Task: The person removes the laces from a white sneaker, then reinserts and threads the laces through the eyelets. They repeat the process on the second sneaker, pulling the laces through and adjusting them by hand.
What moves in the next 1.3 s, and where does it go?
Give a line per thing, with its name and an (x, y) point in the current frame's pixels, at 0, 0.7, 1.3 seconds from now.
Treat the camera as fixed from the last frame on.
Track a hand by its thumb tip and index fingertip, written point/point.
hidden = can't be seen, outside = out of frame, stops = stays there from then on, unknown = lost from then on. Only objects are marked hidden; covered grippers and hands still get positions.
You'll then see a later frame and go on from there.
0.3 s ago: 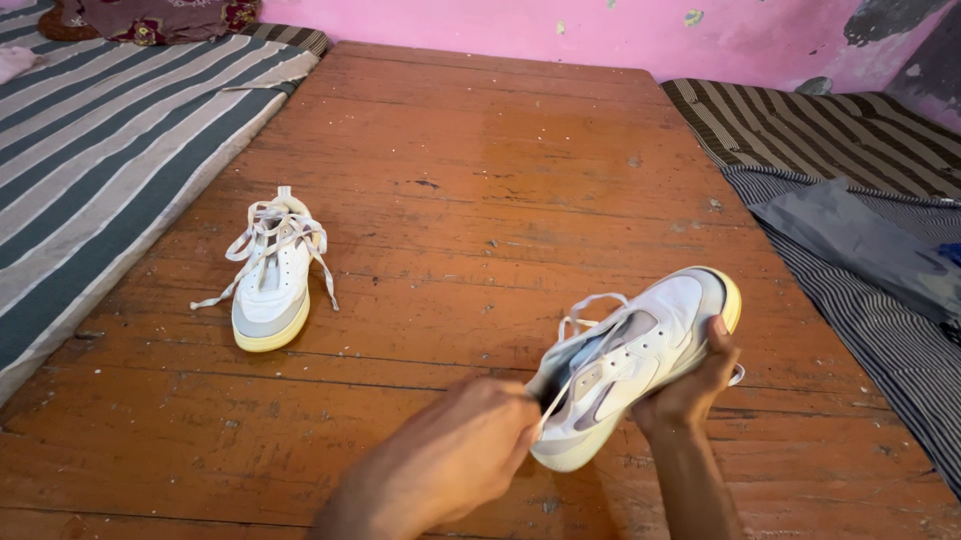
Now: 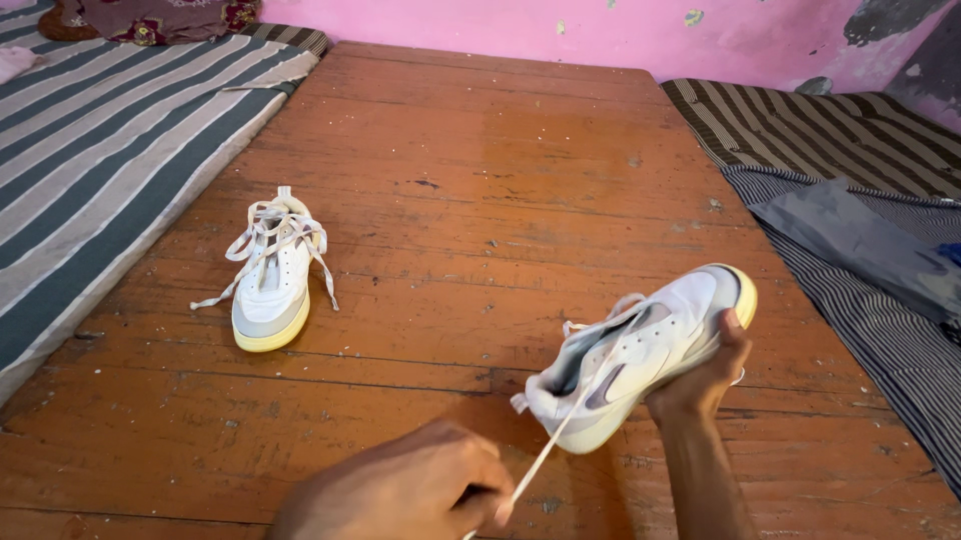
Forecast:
white sneaker: (643, 354) (662, 348) (727, 328)
white shoelace: (550, 444) (534, 441) (628, 477)
left hand: (491, 517)/(480, 523) (469, 460)/(458, 436) (638, 289)/(626, 274)
right hand: (730, 319)/(687, 280) (765, 317)/(717, 271) (840, 278)/(721, 230)

